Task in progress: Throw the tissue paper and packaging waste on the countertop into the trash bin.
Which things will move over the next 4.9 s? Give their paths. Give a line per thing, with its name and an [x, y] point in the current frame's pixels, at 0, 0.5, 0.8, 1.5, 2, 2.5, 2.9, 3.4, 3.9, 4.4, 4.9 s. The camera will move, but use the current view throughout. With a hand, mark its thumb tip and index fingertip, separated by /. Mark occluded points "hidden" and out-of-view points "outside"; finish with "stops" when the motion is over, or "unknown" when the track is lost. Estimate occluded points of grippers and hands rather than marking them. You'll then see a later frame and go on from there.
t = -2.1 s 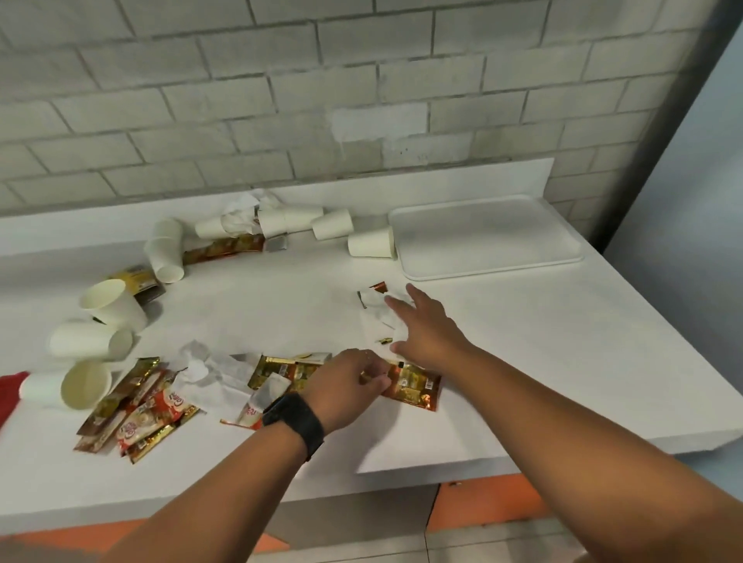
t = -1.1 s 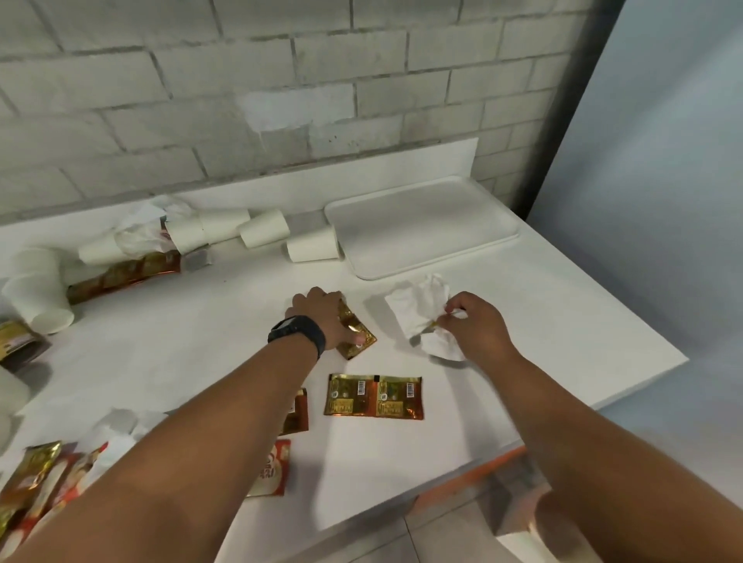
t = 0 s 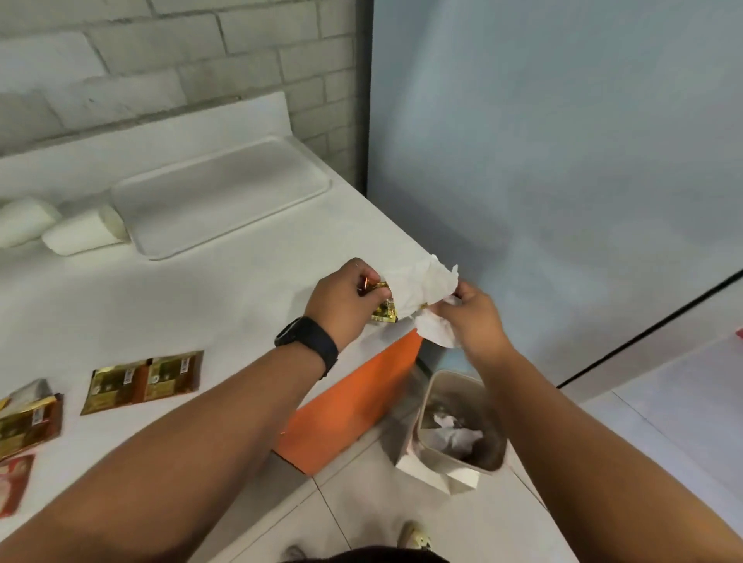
crumpled white tissue: [425, 295] [494, 394] [482, 426] [460, 436] [460, 436] hidden hidden hidden hidden hidden hidden
small gold sachet: [382, 305] [470, 395] [459, 411] hidden hidden hidden hidden hidden hidden hidden hidden
gold and red twin sachet: [144, 382] [144, 382] [144, 382] [144, 382] [144, 382] [144, 382] [130, 383] [136, 385] [140, 386] [152, 390] [284, 361]
crumpled white tissue: outside outside outside outside outside outside outside outside outside [10, 448] [196, 373]
left hand: [386, 289]/[377, 282] [472, 384]/[463, 376] [458, 405]/[447, 402] [428, 397]/[413, 393] [371, 409]/[363, 404] [176, 465]/[179, 463] outside outside outside outside [173, 371]/[152, 385]
right hand: [429, 306]/[431, 295] [508, 406]/[516, 400] [495, 427]/[496, 428] [465, 402]/[460, 404] [380, 381]/[380, 389] [210, 372]/[201, 385] [125, 403]/[127, 374] [147, 396]/[149, 385] [151, 388]/[152, 385] [155, 394]/[162, 392] [286, 362]/[279, 360]

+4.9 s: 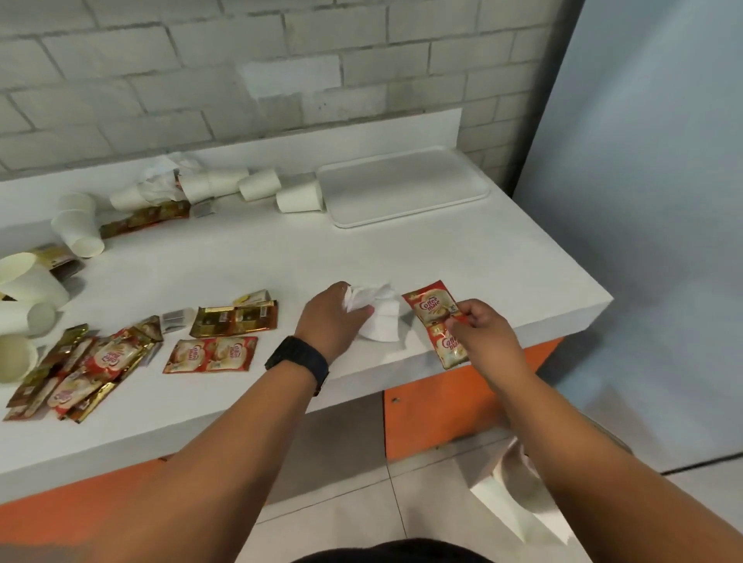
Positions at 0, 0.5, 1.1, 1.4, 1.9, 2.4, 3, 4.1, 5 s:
gold and red twin sachet: [441, 323] [597, 471] hidden hidden hidden hidden hidden hidden hidden
crumpled white tissue: [375, 311] [544, 420] [585, 460] [574, 469] [574, 469] hidden hidden hidden hidden
gold and red twin sachet: [234, 319] [234, 319] [234, 319] [234, 319] [234, 319] [234, 319] [234, 319] [282, 322] [452, 294]
red creamer twin sachet: [210, 355] [210, 355] [210, 355] [210, 355] [210, 355] [210, 355] [210, 355] [231, 349] [312, 316]
left hand: [369, 301]/[355, 306] [552, 413]/[541, 399] [595, 446]/[567, 433] [559, 420]/[534, 412] [511, 392]/[490, 393] [380, 374]/[387, 368] [186, 338]/[193, 329] [208, 347]/[219, 351] [307, 326]/[298, 351]
right hand: [449, 321]/[445, 317] [611, 465]/[606, 460] [631, 472]/[623, 473] [610, 448]/[605, 453] [530, 397]/[523, 409] [395, 349]/[390, 366] [263, 316]/[265, 321] [310, 316]/[299, 316] [459, 314]/[458, 306]

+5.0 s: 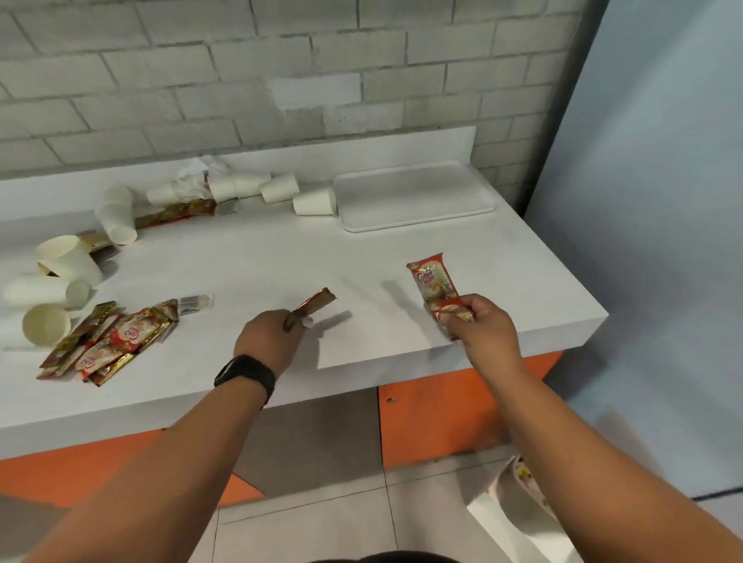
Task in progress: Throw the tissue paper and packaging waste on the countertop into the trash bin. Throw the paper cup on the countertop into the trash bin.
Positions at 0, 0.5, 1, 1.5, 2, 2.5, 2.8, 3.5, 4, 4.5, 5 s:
gold and red twin sachet: [440, 295] [581, 369] [618, 476] hidden hidden hidden hidden hidden hidden hidden hidden
red creamer twin sachet: [310, 306] [500, 368] [581, 437] hidden hidden hidden hidden hidden hidden hidden hidden
left hand: [305, 316]/[295, 338] [508, 377]/[506, 386] [592, 457]/[577, 454] [560, 433]/[537, 431] [523, 393]/[514, 399] [363, 346]/[367, 351] [285, 338]/[287, 346] [266, 266]/[262, 265] [273, 213]/[260, 208] [286, 186]/[268, 163] [281, 208]/[263, 192]
right hand: [446, 314]/[444, 306] [576, 390]/[578, 381] [633, 489]/[641, 478] [616, 469]/[609, 472] [549, 364]/[546, 376] [391, 310]/[385, 317] [343, 300]/[340, 311] [321, 242]/[320, 245] [326, 202]/[331, 188] [317, 214]/[321, 181] [319, 213]/[318, 186]

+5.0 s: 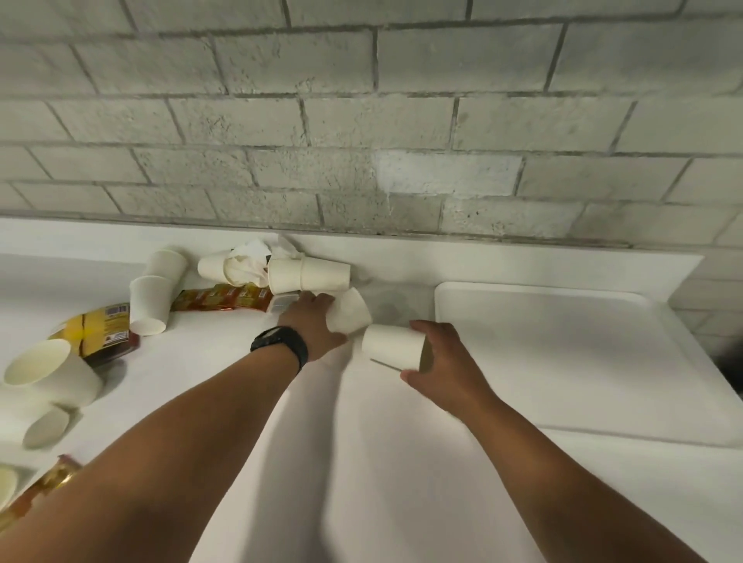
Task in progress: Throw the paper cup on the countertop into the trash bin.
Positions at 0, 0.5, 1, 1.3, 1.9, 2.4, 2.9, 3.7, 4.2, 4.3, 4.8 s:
white paper cup: [395, 346] [401, 403] outside outside outside outside hidden hidden hidden hidden hidden
white paper cup: [347, 312] [311, 375] outside outside outside hidden hidden hidden hidden hidden hidden
tea bag: [179, 506] [179, 506] [179, 506] [179, 506] [179, 506] [179, 506] [179, 506] [179, 506] [179, 506] [179, 506] [172, 525]
left hand: [350, 335]/[331, 300] [313, 420]/[292, 377] outside outside outside outside outside outside outside/[35, 539] outside/[45, 530] outside
right hand: [403, 370]/[411, 320] [390, 445]/[424, 387] outside outside unknown

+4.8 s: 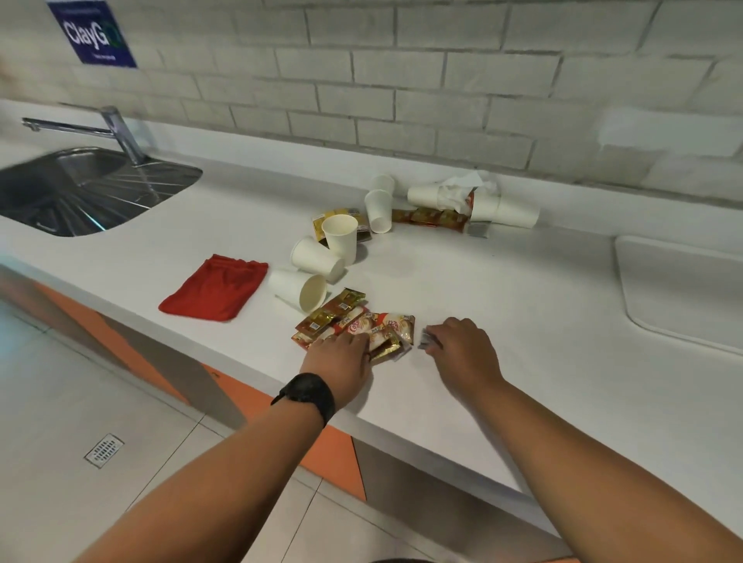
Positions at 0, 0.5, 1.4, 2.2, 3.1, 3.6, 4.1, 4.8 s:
tea bag: [427, 340] [437, 356] [580, 479] outside hidden hidden hidden hidden
bunch of red and gold creamer sachets: [377, 333] [378, 333] [517, 450] outside hidden hidden hidden hidden
left hand: [369, 347]/[367, 335] [342, 359]/[369, 331] [501, 414]/[503, 409] outside outside outside outside/[603, 557] [351, 361]/[345, 340]
right hand: [431, 343]/[426, 341] [445, 354]/[432, 360] [589, 471]/[581, 468] outside outside outside outside [433, 408]/[429, 403]

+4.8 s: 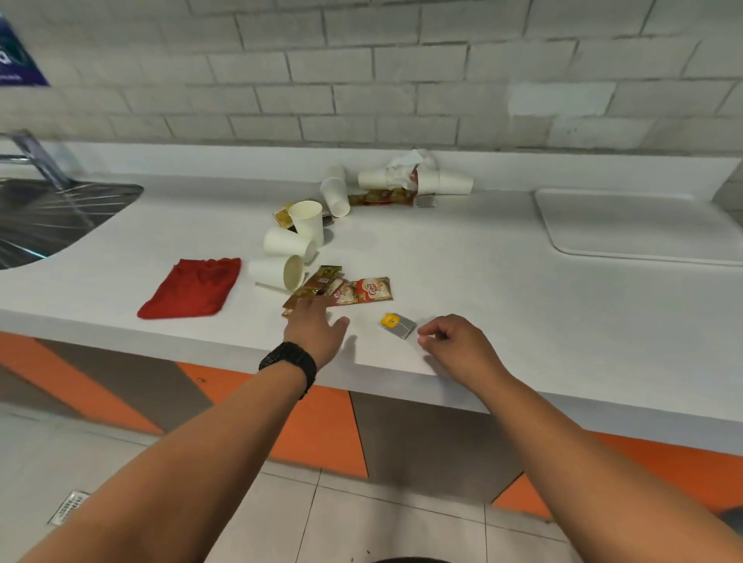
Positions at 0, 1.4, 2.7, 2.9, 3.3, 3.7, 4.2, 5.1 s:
tea bag with yellow tag: [398, 325] [464, 339] hidden hidden hidden hidden hidden hidden
bunch of brown and gold sachets: [313, 288] [448, 287] outside outside outside hidden hidden hidden
left hand: [345, 316]/[334, 302] [416, 294]/[419, 291] outside outside outside outside [631, 441]/[613, 411] [349, 320]/[336, 303]
right hand: [422, 335]/[418, 334] [474, 344]/[471, 345] outside outside outside outside [670, 407]/[656, 406] [410, 313]/[407, 308]

